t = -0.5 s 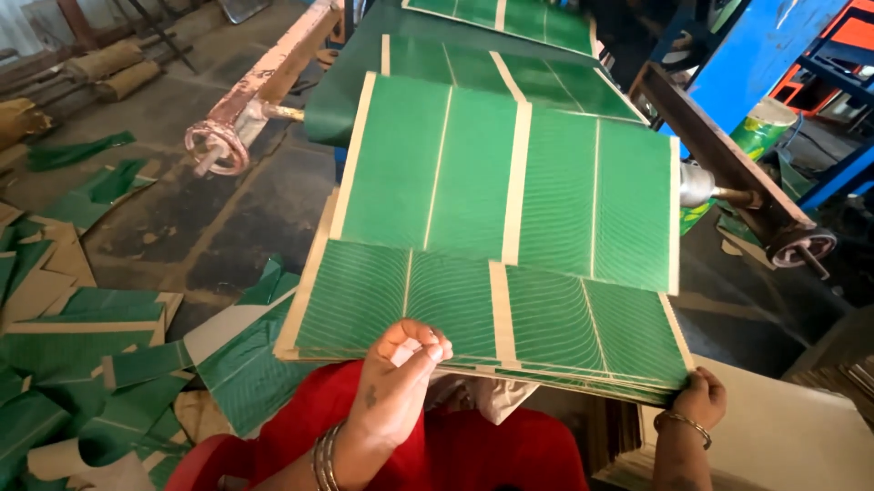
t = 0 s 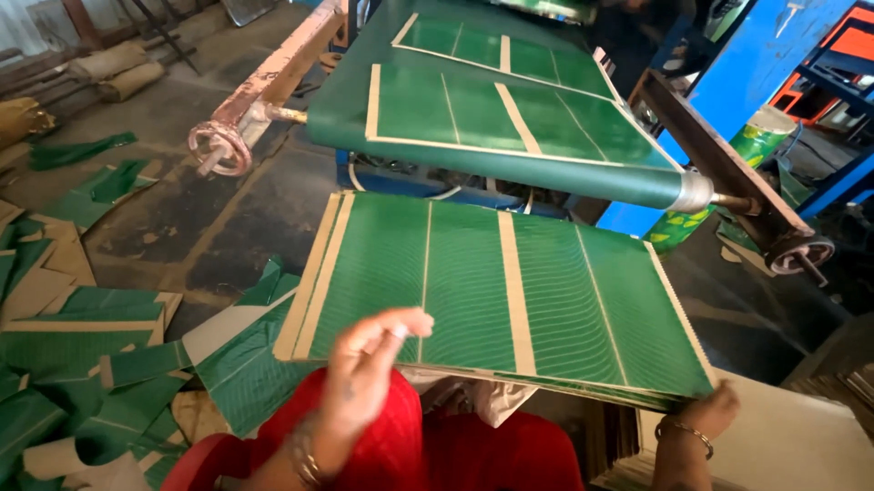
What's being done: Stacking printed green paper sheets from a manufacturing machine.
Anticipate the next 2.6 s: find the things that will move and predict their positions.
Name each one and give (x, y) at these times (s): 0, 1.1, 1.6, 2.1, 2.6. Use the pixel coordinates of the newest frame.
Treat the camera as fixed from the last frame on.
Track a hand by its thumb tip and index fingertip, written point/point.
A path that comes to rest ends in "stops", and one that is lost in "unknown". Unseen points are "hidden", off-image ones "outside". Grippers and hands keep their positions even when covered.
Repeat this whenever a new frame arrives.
stack of green printed paper sheets: (492, 297) (506, 292) (506, 302) (502, 286) (572, 319)
left hand: (402, 327)/(413, 316) (340, 318)/(318, 287) (322, 317)/(313, 290) (327, 301)/(314, 282) (410, 318)/(405, 288)
right hand: (723, 382)/(713, 375) (733, 376)/(731, 368) (567, 345)/(584, 324) (558, 356)/(580, 312) (631, 359)/(650, 347)

